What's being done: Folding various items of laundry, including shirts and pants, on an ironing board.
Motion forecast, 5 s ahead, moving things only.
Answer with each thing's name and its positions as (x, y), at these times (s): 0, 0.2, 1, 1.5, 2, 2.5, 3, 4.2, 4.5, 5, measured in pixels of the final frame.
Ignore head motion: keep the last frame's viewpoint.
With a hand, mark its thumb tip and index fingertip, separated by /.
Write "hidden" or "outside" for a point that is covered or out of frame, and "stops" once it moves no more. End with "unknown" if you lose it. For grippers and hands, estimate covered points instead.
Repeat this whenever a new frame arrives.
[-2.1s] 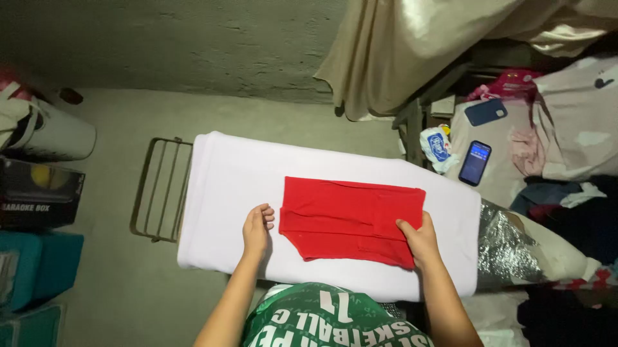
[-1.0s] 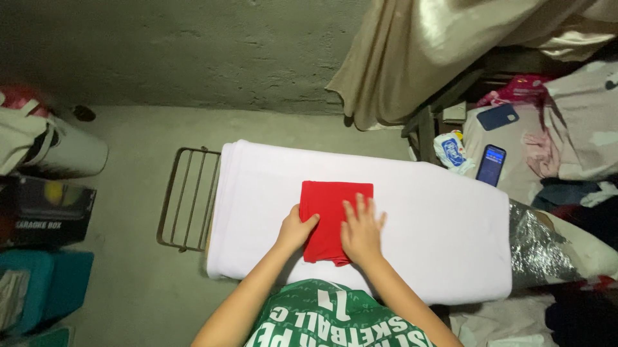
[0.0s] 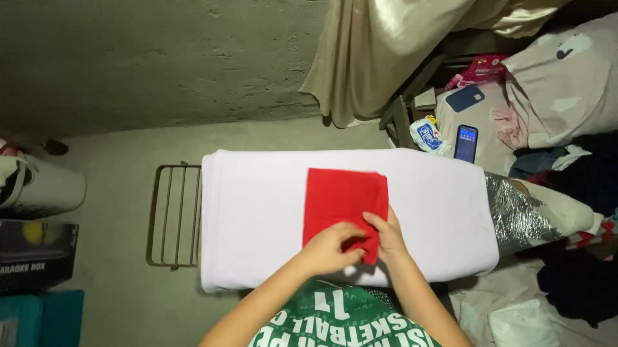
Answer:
red garment: (345, 212) (346, 220) (399, 271) (489, 346) outside outside outside outside outside hidden
beige shorts: hidden hidden outside outside outside outside outside outside (601, 323) (509, 334)
left hand: (360, 255)/(364, 234) (320, 232)/(313, 214) (419, 293)/(425, 260) outside/(529, 346) outside/(531, 339) (546, 304)/(538, 291) (584, 254)/(578, 239) outside (602, 309)/outside (466, 306)/(456, 282)
right hand: (367, 213)/(366, 197) (373, 218)/(368, 209) (456, 305)/(460, 294) outside outside outside outside outside outside outside/(597, 303)

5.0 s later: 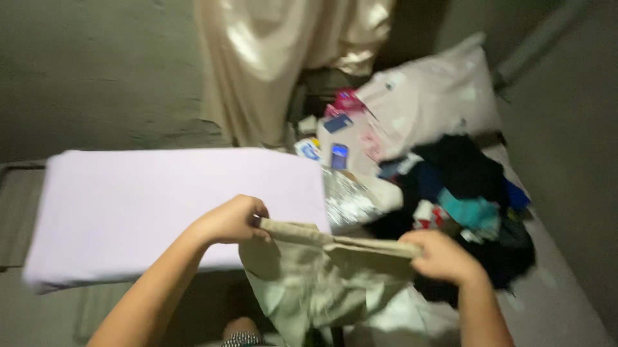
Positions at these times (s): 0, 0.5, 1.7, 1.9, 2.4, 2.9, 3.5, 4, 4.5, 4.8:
beige shorts: (323, 280) (234, 133) (261, 221) (259, 222) (260, 221) (261, 227) (259, 237) (256, 236) (254, 231) (257, 228)
left hand: (269, 243)/(267, 227) (120, 89)/(116, 80) (265, 260)/(259, 234) (261, 262)/(257, 236) (272, 261)/(275, 240) (261, 217)/(262, 198) (265, 179)/(263, 184) (275, 174)/(274, 188) (266, 160)/(265, 164) (278, 171)/(274, 160)
right hand: (415, 263)/(397, 246) (350, 90)/(333, 69) (288, 230)/(278, 217) (305, 204)/(301, 189) (321, 210)/(322, 197) (326, 200)/(331, 186) (328, 178)/(332, 169) (326, 177)/(332, 168) (328, 178)/(333, 169) (312, 181)/(318, 167)

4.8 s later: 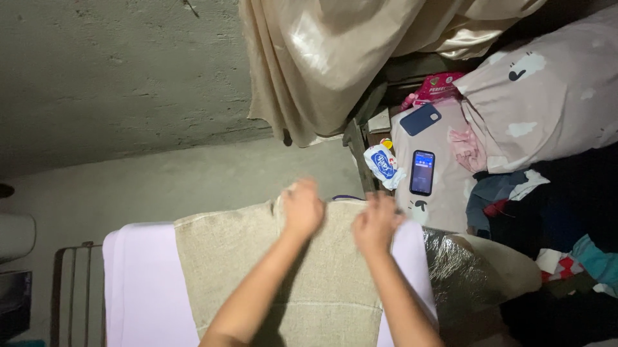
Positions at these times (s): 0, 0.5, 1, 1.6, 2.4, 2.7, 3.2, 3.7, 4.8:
beige shorts: (290, 275) (297, 280) (284, 281) (298, 293) (295, 299) (285, 293) (283, 288) (285, 273) (289, 291)
left hand: (317, 199)/(312, 182) (293, 240)/(281, 215) (220, 315)/(205, 287) (227, 341)/(226, 345) outside (242, 310)/(242, 285) (195, 265)/(178, 243) (191, 232)/(189, 231) (202, 249)/(201, 235)
right hand: (362, 215)/(371, 196) (378, 235)/(390, 214) (344, 302)/(355, 277) outside/(386, 327) outside/(388, 331) (260, 325)/(250, 303) (280, 249)/(278, 223) (280, 187)/(282, 183) (265, 221)/(258, 206)

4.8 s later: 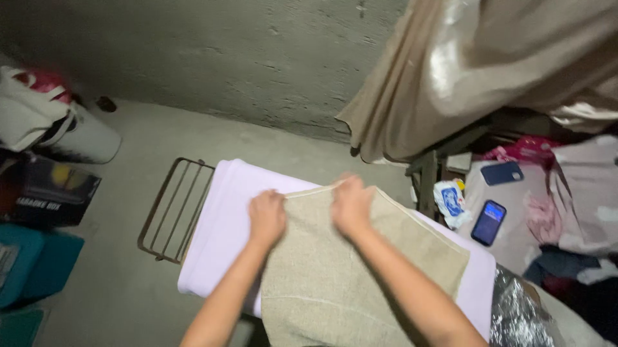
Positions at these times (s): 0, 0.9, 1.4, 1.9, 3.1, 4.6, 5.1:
beige shorts: (350, 268) (345, 262) (344, 265) (347, 254) (376, 278) (373, 270) (357, 274)
left hand: (280, 210)/(281, 198) (271, 335)/(299, 319) (275, 328)/(299, 324) (291, 262)/(293, 264) (363, 299)/(368, 275) (248, 268)/(260, 261) (282, 322)/(288, 303)
right hand: (342, 201)/(337, 186) (422, 322)/(431, 299) outside/(391, 340) (396, 340)/(397, 319) (371, 297)/(372, 272) (436, 341)/(430, 322) (410, 344)/(403, 328)

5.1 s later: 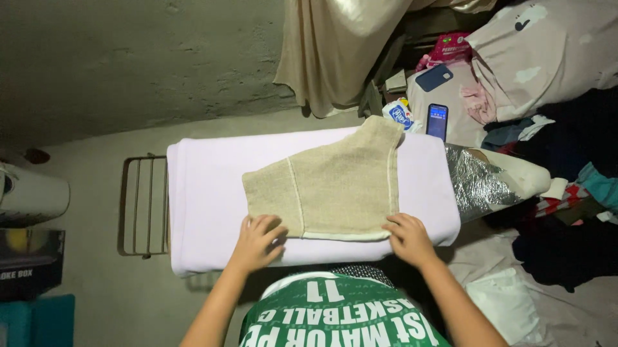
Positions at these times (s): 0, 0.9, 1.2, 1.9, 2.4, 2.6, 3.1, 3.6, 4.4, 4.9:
beige shorts: (333, 190) (337, 182) (333, 192) (329, 204) (330, 208) (330, 206) (329, 195) (326, 183) (338, 198) (335, 203)
left hand: (279, 247)/(279, 230) (260, 185)/(259, 177) (268, 239)/(272, 234) (326, 197)/(327, 173) (346, 203)/(337, 180) (359, 203)/(357, 179) (374, 237)/(375, 219) (374, 219)/(373, 217) (353, 164)/(353, 149) (352, 162)/(351, 154)
right hand: (395, 234)/(386, 224) (414, 164)/(409, 156) (402, 235)/(392, 229) (336, 198)/(331, 177) (381, 158)/(397, 133) (373, 144)/(385, 123) (377, 134)/(377, 125) (374, 131)/(376, 120) (395, 173)/(400, 154) (397, 166)/(390, 157)

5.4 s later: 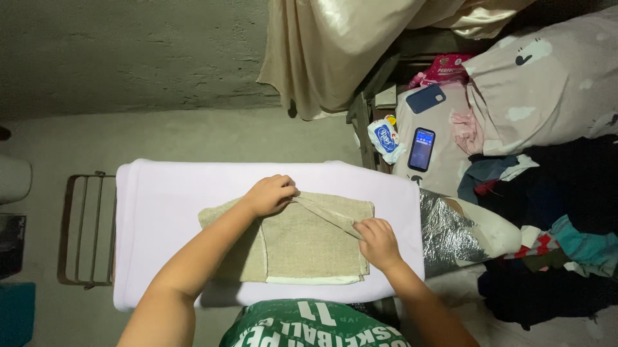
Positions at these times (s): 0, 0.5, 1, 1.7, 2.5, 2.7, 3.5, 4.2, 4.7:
beige shorts: (295, 236) (286, 227) (287, 224) (289, 219) (322, 227) (328, 233) (318, 249) (279, 253) (302, 320)
left hand: (293, 201)/(296, 194) (331, 222)/(335, 210) (220, 221)/(195, 207) (223, 232)/(226, 204) (319, 227)/(326, 215) (315, 219)/(319, 195) (302, 211)/(292, 197) (263, 243)/(263, 242) (283, 316)/(302, 285)
right hand: (365, 237)/(356, 226) (335, 206)/(335, 186) (352, 206)/(379, 187) (289, 201)/(296, 178) (353, 228)/(359, 204) (362, 235)/(370, 216) (350, 259)/(368, 241) (294, 265)/(296, 257) outside/(321, 332)

